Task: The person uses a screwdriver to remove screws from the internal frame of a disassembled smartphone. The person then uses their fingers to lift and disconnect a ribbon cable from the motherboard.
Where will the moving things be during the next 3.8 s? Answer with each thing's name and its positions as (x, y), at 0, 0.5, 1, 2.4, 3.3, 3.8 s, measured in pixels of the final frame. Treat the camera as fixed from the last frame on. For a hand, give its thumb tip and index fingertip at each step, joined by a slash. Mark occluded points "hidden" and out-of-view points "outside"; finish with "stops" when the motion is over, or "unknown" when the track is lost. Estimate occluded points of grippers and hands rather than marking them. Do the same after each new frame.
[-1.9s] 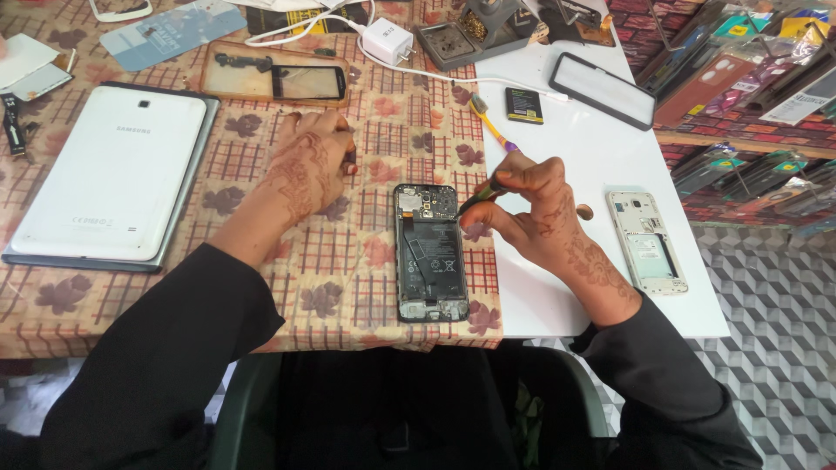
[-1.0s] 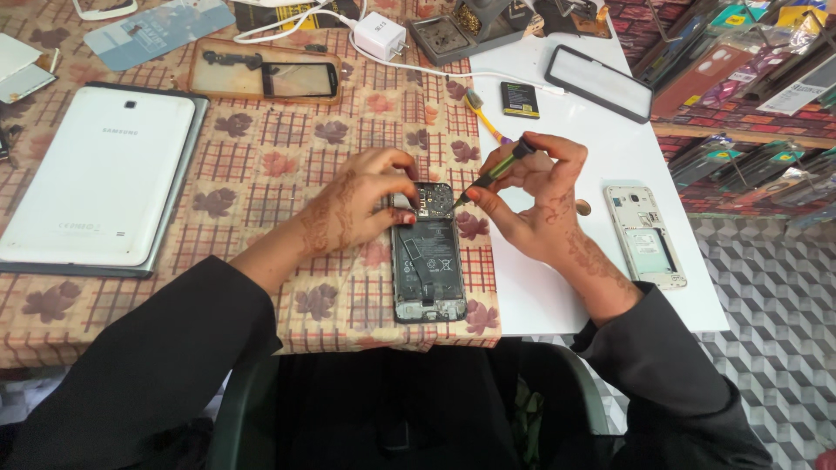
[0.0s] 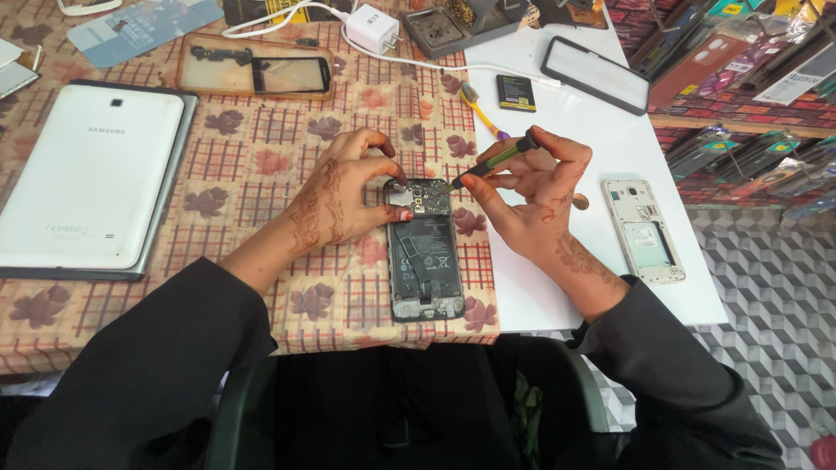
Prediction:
green and black precision screwdriver: (495, 159) (487, 159) (486, 159) (439, 163) stops
left hand: (406, 225)/(397, 183) (405, 224)/(397, 183) (405, 224)/(396, 184) (399, 222)/(414, 199) (403, 250)/(407, 183) (399, 270)/(407, 180)
right hand: (474, 182)/(532, 138) (465, 180)/(520, 137) (465, 181)/(519, 135) (439, 178)/(455, 143) (431, 191)/(467, 153) (428, 204)/(462, 147)

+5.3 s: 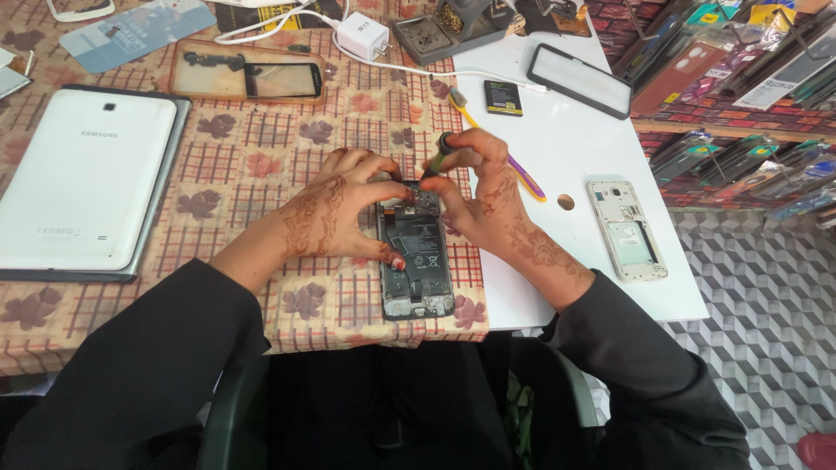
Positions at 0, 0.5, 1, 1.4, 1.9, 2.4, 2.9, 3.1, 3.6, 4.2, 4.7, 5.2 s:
green and black precision screwdriver: (435, 159) (438, 157) (434, 154) (438, 161) (434, 161) (444, 158) (452, 152) (444, 145) (429, 125) (452, 123) (445, 117) (442, 122)
left hand: (395, 274)/(406, 201) (396, 275)/(400, 185) (396, 273)/(401, 184) (395, 272)/(400, 186) (395, 272)/(400, 187) (395, 273)/(397, 186) (394, 274)/(395, 180) (393, 273)/(385, 163) (392, 273)/(376, 168) (392, 270)/(378, 172) (391, 270)/(382, 177) (391, 271)/(380, 179)
right hand: (428, 181)/(454, 134) (424, 194)/(463, 132) (440, 175)/(457, 136) (421, 193)/(462, 135) (435, 177)/(455, 147) (439, 175)/(465, 141) (435, 168)/(482, 132) (428, 159)/(469, 114) (408, 127)/(444, 82) (448, 97)/(476, 90) (446, 120)/(479, 97) (444, 124)/(483, 102)

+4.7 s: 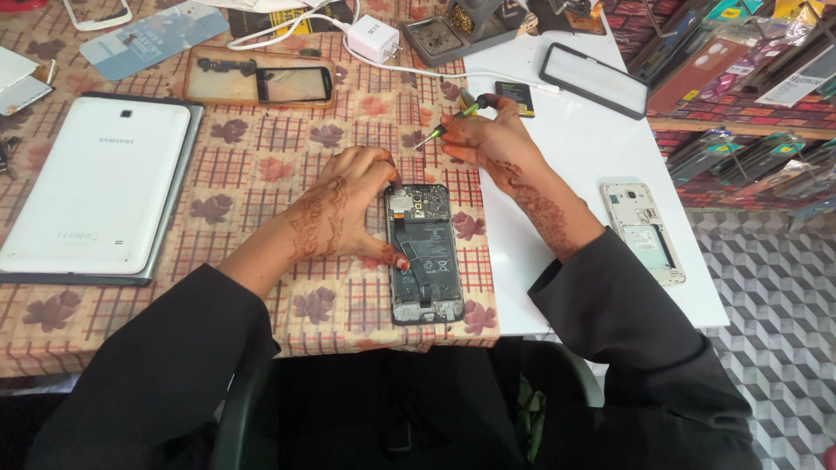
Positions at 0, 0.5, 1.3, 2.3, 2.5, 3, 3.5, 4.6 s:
green and black precision screwdriver: (455, 119) (452, 124) (444, 129) (437, 136) (437, 137) (438, 148) (441, 152) (446, 127)
left hand: (400, 274)/(391, 180) (400, 275)/(390, 181) (400, 278)/(389, 191) (401, 274)/(387, 178) (401, 273)/(387, 178) (401, 273)/(389, 174) (399, 276)/(387, 175) (387, 267)/(407, 238)
right hand: (456, 121)/(490, 98) (454, 126)/(494, 104) (445, 133)/(488, 103) (426, 148)/(470, 101) (425, 149)/(470, 100) (429, 163)/(461, 98) (431, 169)/(463, 106) (429, 146)/(481, 88)

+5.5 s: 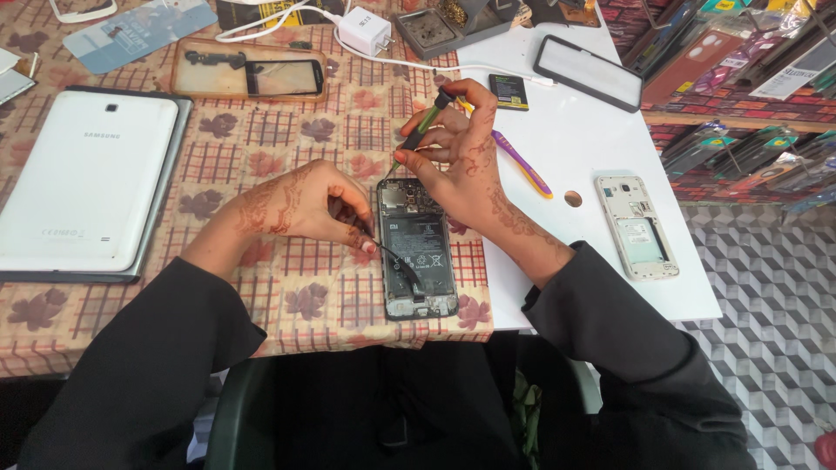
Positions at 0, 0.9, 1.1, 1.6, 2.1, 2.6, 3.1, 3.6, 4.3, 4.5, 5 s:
green and black precision screwdriver: (419, 131) (382, 133) (387, 128) (388, 131) (396, 128) (391, 132) (388, 141) (389, 139) (388, 131) (386, 136) (393, 130)
left hand: (366, 253)/(364, 236) (366, 250)/(371, 237) (365, 254)/(372, 239) (364, 254)/(373, 235) (373, 248)/(373, 235) (373, 237)/(370, 222) (369, 250)/(380, 215) (369, 231)/(385, 217) (364, 237)/(368, 219) (356, 238)/(353, 221) (376, 206)/(366, 191)
right hand: (406, 154)/(446, 91) (384, 156)/(388, 99) (379, 158)/(395, 87) (382, 159)/(395, 95) (388, 149)/(418, 70) (394, 160)/(409, 86) (391, 171)/(405, 104) (380, 163)/(390, 98) (394, 155)/(403, 87) (379, 165)/(392, 91) (388, 160)/(406, 82)

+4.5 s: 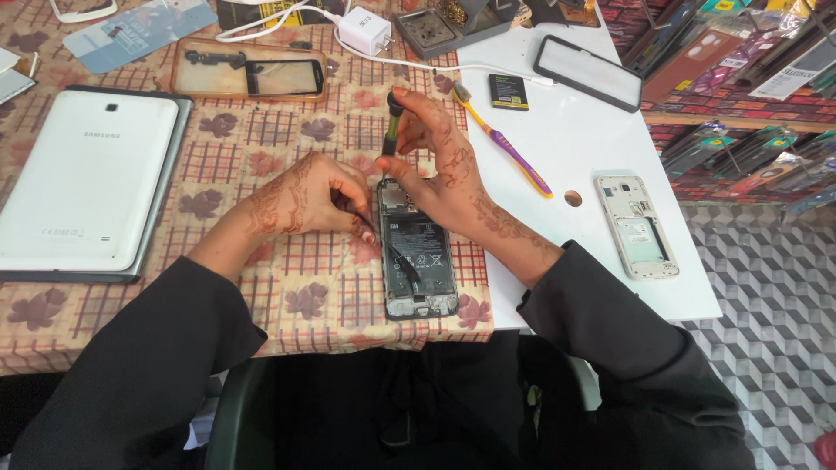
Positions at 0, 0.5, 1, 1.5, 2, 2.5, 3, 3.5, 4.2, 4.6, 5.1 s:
green and black precision screwdriver: (391, 134) (398, 129) (403, 128) (397, 151) (394, 156) (392, 171) (401, 159) (403, 165) (401, 171) stops
left hand: (360, 236)/(357, 220) (379, 205)/(369, 190) (371, 190)/(371, 178) (346, 184)/(357, 178) (345, 185)/(356, 179) (344, 180)/(358, 178) (338, 179)/(351, 169) (339, 170)/(342, 168) (369, 215)/(376, 199) (365, 208)/(377, 197) (365, 212)/(383, 202)
right hand: (383, 164)/(397, 90) (392, 159)/(410, 81) (395, 160)/(426, 82) (394, 178)/(406, 97) (391, 183)/(401, 105) (388, 189)/(397, 131) (400, 181)/(423, 113) (401, 188)/(422, 120) (403, 192)/(421, 135) (401, 201)/(420, 138) (396, 193)/(407, 135)

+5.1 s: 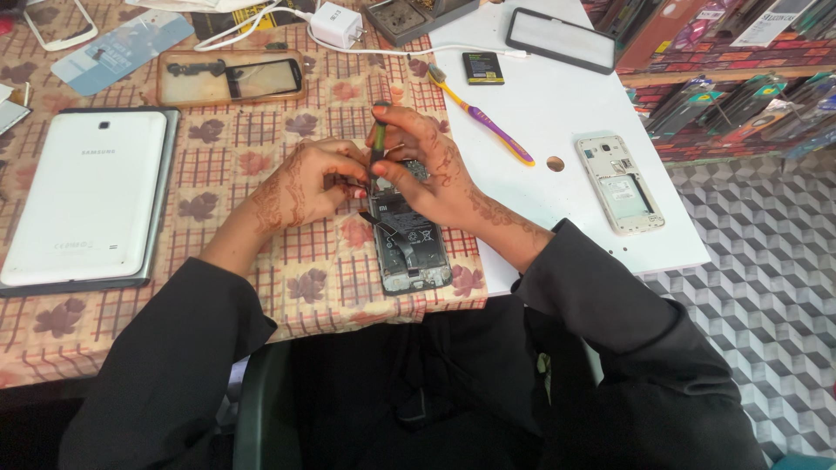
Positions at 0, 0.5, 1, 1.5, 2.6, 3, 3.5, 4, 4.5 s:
green and black precision screwdriver: (376, 148) (382, 145) (378, 150) (376, 157) (376, 153) (372, 156) stops
right hand: (376, 168)/(376, 108) (388, 163)/(390, 112) (385, 168)/(382, 120) (379, 177)/(382, 122) (377, 173)/(382, 118) (379, 175)/(380, 123) (369, 186)/(372, 133) (373, 170)/(371, 113) (374, 186)/(372, 128)

